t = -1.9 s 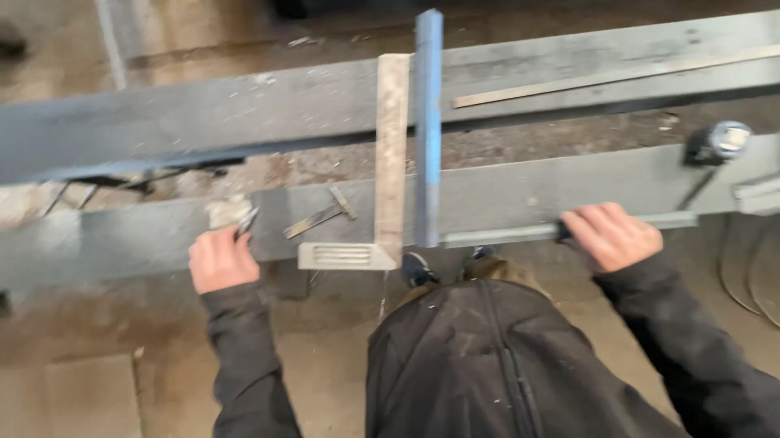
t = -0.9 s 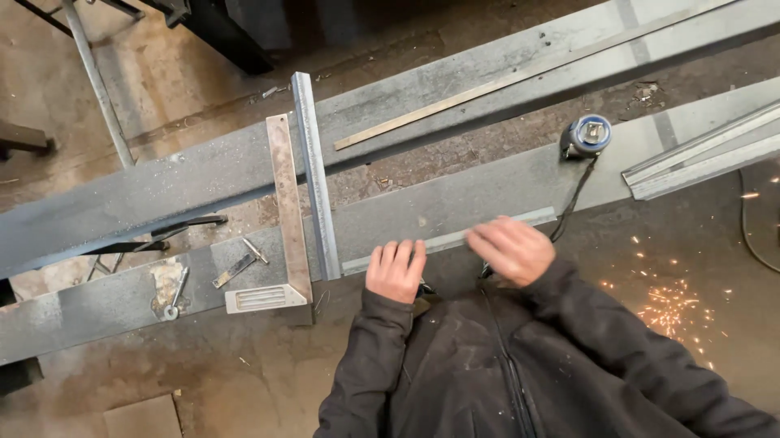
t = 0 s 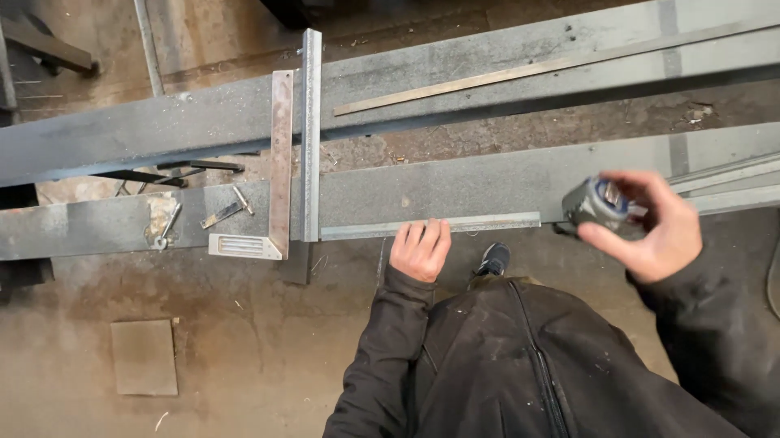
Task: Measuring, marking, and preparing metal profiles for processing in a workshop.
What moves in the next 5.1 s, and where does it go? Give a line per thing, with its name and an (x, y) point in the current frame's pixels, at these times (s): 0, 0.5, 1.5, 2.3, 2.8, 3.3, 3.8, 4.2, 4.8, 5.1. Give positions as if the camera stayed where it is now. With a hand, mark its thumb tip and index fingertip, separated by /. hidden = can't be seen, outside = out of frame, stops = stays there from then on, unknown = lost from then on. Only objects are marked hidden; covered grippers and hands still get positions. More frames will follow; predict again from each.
blue and grey tape measure: (597, 207) (491, 254) (312, 281) (153, 393) (264, 302) (390, 212) (389, 210) (354, 212) (347, 215) (341, 212)
steel scriber with ring end: (169, 225) (169, 225) (169, 225) (164, 219) (375, 50) (493, 179) (493, 176) (537, 162) (501, 179) (497, 181)
left hand: (439, 230)/(445, 220) (443, 226)/(442, 217) (304, 292)/(273, 260) (154, 380)/(160, 379) (258, 300)/(256, 299) (380, 211)/(368, 216) (375, 213)/(362, 204) (336, 217)/(321, 212) (325, 214)/(318, 215) (317, 215)/(309, 209)
right hand: (583, 234)/(607, 175) (508, 248)/(483, 233) (339, 278)/(344, 272) (159, 204)/(168, 201) (381, 64)/(387, 91) (485, 201)/(509, 192) (486, 203)/(511, 192) (521, 204)/(551, 190) (499, 199)/(503, 193) (495, 199)/(499, 193)

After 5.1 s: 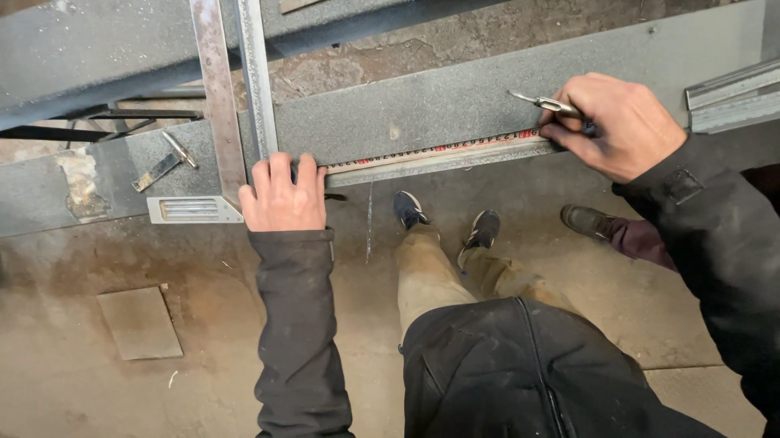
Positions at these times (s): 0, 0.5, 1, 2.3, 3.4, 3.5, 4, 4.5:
blue and grey tape measure: (347, 167) (472, 152) (495, 148) (419, 164) (425, 159) (427, 159) (444, 161) (459, 156)
steel scriber with ring end: (556, 107) (538, 117) (541, 108) (529, 115) (525, 117) (525, 117) (521, 118) (515, 115)
left hand: (316, 173)/(305, 167) (466, 154)/(457, 144) (483, 154)/(481, 145) (400, 168)/(401, 162) (418, 164)/(412, 160) (426, 163)/(416, 158) (439, 167)/(433, 161) (452, 160)/(446, 156)
right hand: (553, 132)/(561, 123) (525, 146)/(535, 134) (537, 139)/(548, 130) (537, 145)/(563, 130) (539, 146)/(544, 131) (540, 145)/(544, 131) (548, 142)/(554, 133) (549, 139)/(542, 123)

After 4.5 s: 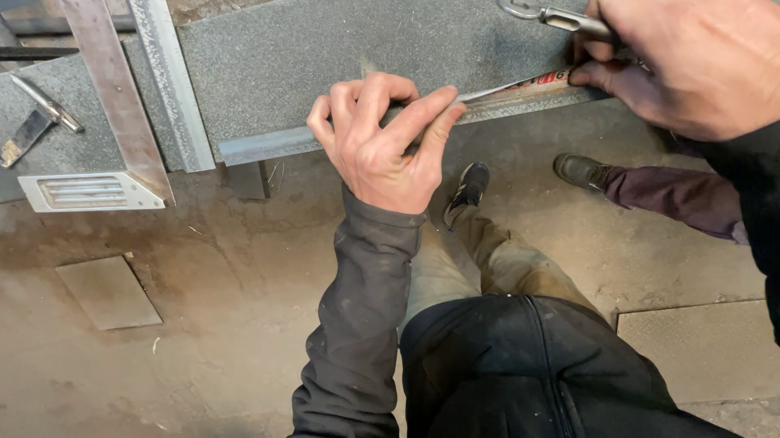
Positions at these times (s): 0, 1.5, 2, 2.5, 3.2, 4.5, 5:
blue and grey tape measure: (473, 96) (475, 89) (452, 122) (424, 207) (377, 91) (349, 112) (356, 119)
steel scriber with ring end: (570, 21) (706, 25) outside outside outside hidden (689, 30)
left hand: (465, 101)/(456, 95) (457, 97)/(447, 96) (428, 134)/(442, 118) (384, 247)/(398, 229) (332, 103)/(330, 106) (324, 112)/(327, 128) (317, 125)/(321, 124)
right hand: (602, 67)/(598, 39) (641, 65)/(682, 31) (736, 78)/(749, 47) (519, 229)/(508, 241) outside unknown

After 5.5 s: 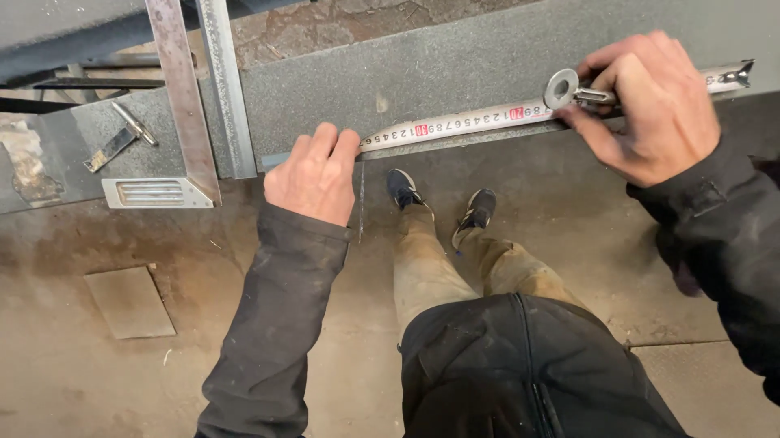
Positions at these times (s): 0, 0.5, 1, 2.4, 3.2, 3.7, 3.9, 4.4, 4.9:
blue and grey tape measure: (378, 140) (385, 143) (423, 135) (427, 142) (424, 142) (426, 146) stops
steel scriber with ring end: (587, 95) (589, 80) (582, 80) (627, 97) (628, 120) (625, 132) (624, 137) (605, 154) (573, 156)
left hand: (338, 151)/(344, 149) (345, 158)/(352, 156) (368, 141)/(390, 119) (365, 141)/(389, 135) (370, 142)/(393, 139) (363, 148)/(392, 141) (364, 147)/(393, 140) (374, 147)/(394, 141) (372, 147)/(395, 141)
right hand: (573, 104)/(608, 102) (570, 110)/(585, 86) (572, 112)/(581, 82) (580, 97)/(594, 92) (574, 129)/(582, 114) (579, 133)/(580, 122) (577, 133)/(574, 122) (552, 148)/(557, 137) (522, 148)/(529, 141)

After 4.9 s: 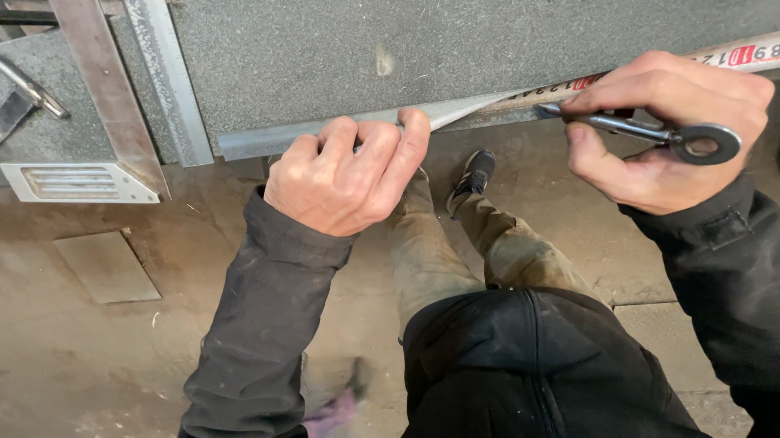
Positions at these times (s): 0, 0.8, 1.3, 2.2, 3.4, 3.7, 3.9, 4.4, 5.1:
left hand: (375, 115)/(406, 107) (384, 110)/(408, 105) (387, 112)/(409, 106) (389, 113)/(412, 104) (392, 113)/(412, 102) (391, 115)/(413, 104) (393, 113)/(414, 104) (389, 115)/(410, 104) (387, 121)/(411, 108)
right hand: (569, 117)/(582, 108) (559, 122)/(579, 104) stops

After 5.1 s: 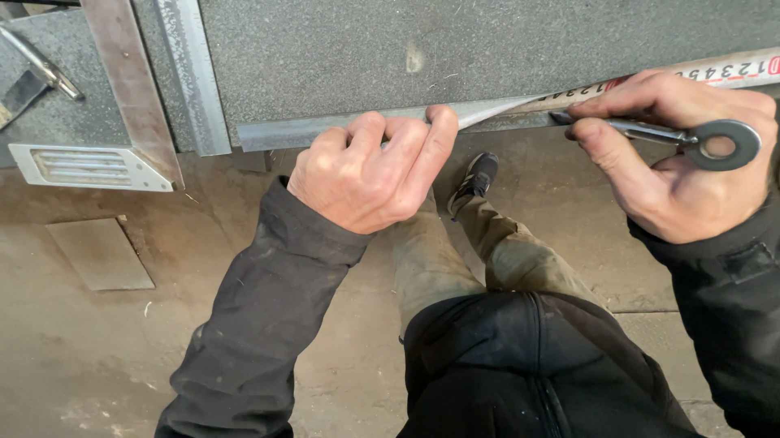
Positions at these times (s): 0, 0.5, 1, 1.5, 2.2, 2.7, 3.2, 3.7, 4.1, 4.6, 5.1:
blue and grey tape measure: (473, 117) (472, 116) (475, 109) (474, 112) (476, 116) (478, 115) (481, 113) (410, 245) (410, 290) (30, 230) (56, 208)
steel scriber with ring end: (656, 133) (658, 130) (688, 140) (662, 140) (662, 145) (661, 140) (717, 233) (668, 302) (473, 252) (377, 200) outside
left hand: (409, 112)/(435, 99) (406, 111)/(436, 97) (404, 113)/(439, 96) (404, 111)/(436, 95) (417, 112)/(440, 96) (413, 117)/(441, 98) (404, 115)/(439, 99) (403, 166)/(405, 133) (286, 231)/(306, 189) outside outside
right hand: (579, 126)/(596, 113) (584, 122)/(597, 111) (604, 146)/(615, 142) (585, 122)/(602, 116) (591, 125)/(612, 117) (584, 127)/(604, 122) (641, 223)/(642, 206) (638, 301)/(601, 268) (429, 297)/(433, 241) (411, 250)/(401, 262) (755, 170)/(721, 114)

